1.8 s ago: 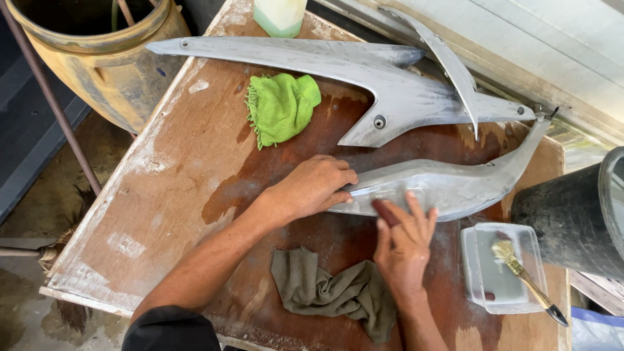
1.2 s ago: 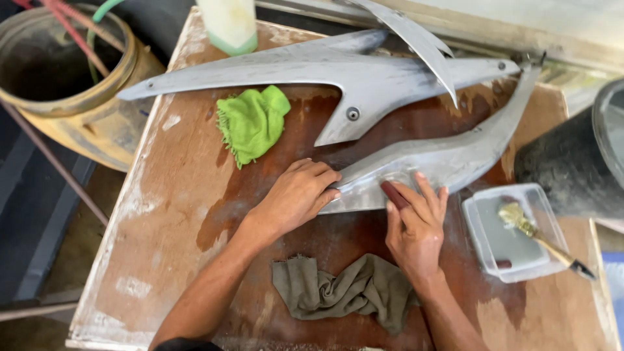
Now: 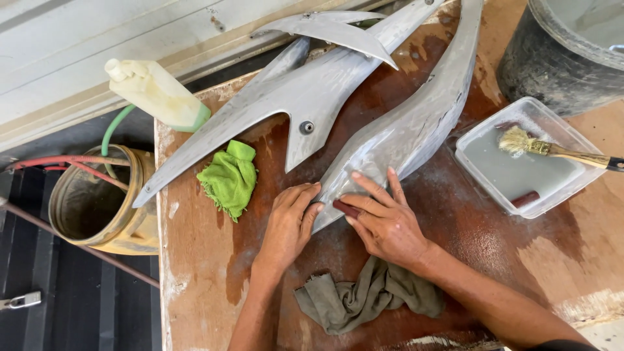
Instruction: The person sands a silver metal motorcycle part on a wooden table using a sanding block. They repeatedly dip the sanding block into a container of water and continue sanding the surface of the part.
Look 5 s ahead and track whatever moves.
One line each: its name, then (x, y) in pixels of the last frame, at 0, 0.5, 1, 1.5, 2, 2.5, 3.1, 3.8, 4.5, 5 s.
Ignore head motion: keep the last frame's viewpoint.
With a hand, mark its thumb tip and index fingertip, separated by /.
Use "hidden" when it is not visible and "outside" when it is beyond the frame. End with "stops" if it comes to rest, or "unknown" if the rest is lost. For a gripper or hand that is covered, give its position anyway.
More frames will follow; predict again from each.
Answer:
maroon sanding block: (347, 209) (361, 189) (348, 205) (369, 185) (359, 197) (369, 184) (373, 182) (375, 194) (371, 199) (374, 195)
right hand: (347, 215)/(348, 215) (360, 198)/(359, 193) (352, 215)/(347, 210) (370, 196)/(366, 190) (362, 207)/(359, 206) (368, 192)/(371, 195) (371, 189)/(375, 192) (373, 198)/(372, 201) (370, 206)/(378, 214) (372, 200)/(374, 204)

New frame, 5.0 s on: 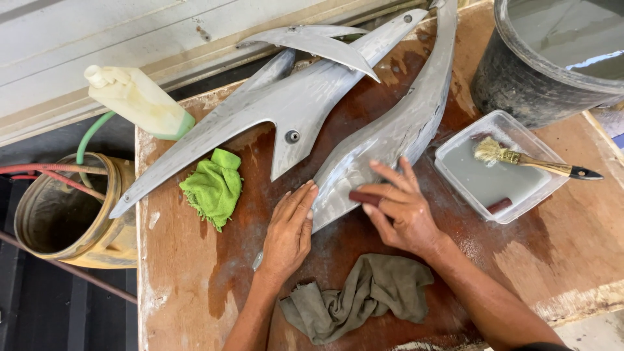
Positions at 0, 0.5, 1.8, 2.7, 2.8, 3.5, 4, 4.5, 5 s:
maroon sanding block: (365, 198) (361, 188) (353, 197) (346, 209) (351, 199) (362, 185) (375, 167) (374, 170) (362, 181)
left hand: (310, 211)/(317, 187) (309, 210)/(317, 186) (308, 212)/(315, 188) (308, 211)/(315, 187) (308, 211)/(315, 187) (307, 211)/(314, 187) (324, 219)/(331, 193) (345, 223)/(351, 196) (346, 224)/(347, 195)
right hand: (363, 203)/(365, 207) (357, 193)/(363, 199) (351, 202)/(350, 206) (343, 214)/(345, 217) (345, 203)/(348, 206) (360, 192)/(360, 193) (374, 175)/(381, 185) (371, 182)/(365, 179) (363, 191)/(355, 190)

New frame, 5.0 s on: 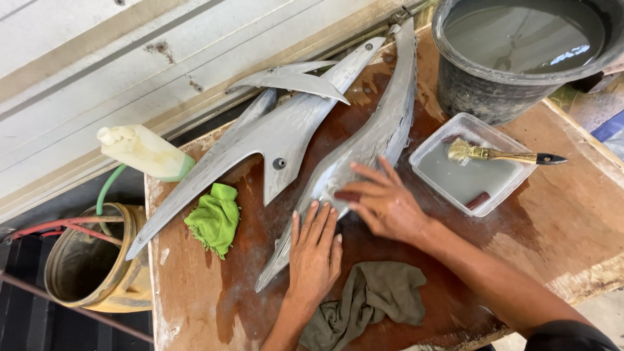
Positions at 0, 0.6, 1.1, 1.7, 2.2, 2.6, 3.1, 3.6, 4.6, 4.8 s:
maroon sanding block: (347, 196) (370, 160) (444, 153) (457, 176) (426, 150) (329, 189) (328, 193) (319, 212) (321, 215) (328, 198)
left hand: (337, 237)/(334, 210) (345, 233)/(342, 207) (435, 193)/(432, 165) (446, 193)/(434, 201) (408, 196)/(403, 181) (301, 225)/(289, 203) (298, 229)/(287, 207) stops
right hand: (349, 205)/(342, 204) (374, 172)/(367, 171) (445, 160)/(463, 171) (453, 172)/(467, 174) (428, 157)/(421, 152) (328, 199)/(329, 195) (327, 202)/(329, 202) (317, 220)/(318, 217) (320, 222)/(315, 218) (327, 204)/(324, 201)

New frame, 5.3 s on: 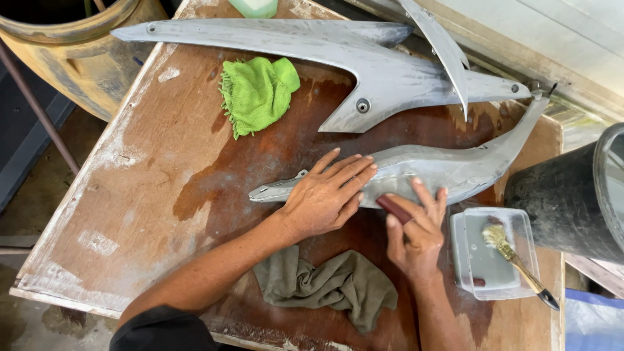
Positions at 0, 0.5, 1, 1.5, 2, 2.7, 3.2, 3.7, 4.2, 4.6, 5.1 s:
maroon sanding block: (394, 209) (394, 209) (404, 204) (394, 208) (398, 203) (382, 207) (394, 198) (368, 209) (376, 204) (385, 199) (378, 199)
left hand: (359, 193)/(376, 164) (359, 193)/(375, 165) (359, 192)/(375, 165) (353, 192)/(376, 165) (348, 190)/(375, 164) (344, 189)/(375, 164) (333, 182)/(373, 163) (340, 181)/(374, 166) stops
right hand: (388, 211)/(384, 199) (390, 211)/(385, 197) (401, 207)/(395, 193) (389, 209)/(385, 198) (393, 204)/(390, 193) (377, 207)/(373, 199) (389, 202)/(385, 197) (362, 211)/(359, 202) (371, 205)/(369, 196) (380, 201)/(378, 194) (373, 202)/(371, 196)

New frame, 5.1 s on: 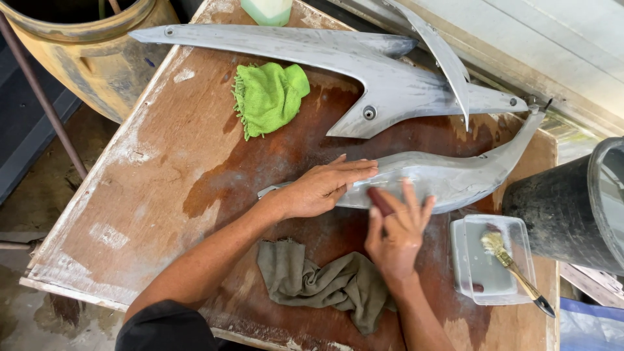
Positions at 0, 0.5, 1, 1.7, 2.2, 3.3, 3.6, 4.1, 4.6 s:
maroon sanding block: (380, 201) (365, 206) (402, 203) (383, 212) (409, 207) (407, 207) (390, 209) (388, 204) (368, 195)
left hand: (344, 182)/(378, 168) (343, 185)/(378, 170) (342, 183)/(376, 167) (349, 185)/(379, 166) (351, 186)/(382, 169) (361, 187)/(387, 172) (360, 188)/(386, 173) (355, 187)/(382, 173) (321, 188)/(349, 175)
right hand: (375, 203)/(373, 198) (359, 209)/(359, 207) (396, 203)/(394, 198) (376, 214)/(373, 209) (404, 208)/(402, 201) (403, 211)/(400, 204) (386, 213)/(383, 209) (385, 210)/(384, 203) (364, 203)/(365, 195)

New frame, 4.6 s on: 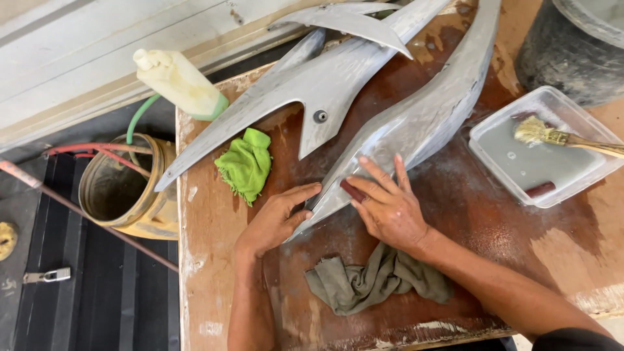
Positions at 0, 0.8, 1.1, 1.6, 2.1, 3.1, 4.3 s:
maroon sanding block: (352, 190) (340, 205) (342, 198) (333, 204) (325, 210) (308, 228) (328, 214)
left hand: (311, 215)/(324, 188) (306, 211)/(325, 182) (305, 211)/(325, 182) (307, 210)/(325, 183) (306, 208)/(325, 183) (295, 204)/(324, 188) (296, 202)/(324, 185)
right hand: (353, 199)/(351, 190) (342, 212)/(339, 205) (346, 204)/(339, 197) (336, 209)/(338, 205) (328, 214)/(329, 211) (315, 226)/(304, 225) (335, 213)/(325, 213)

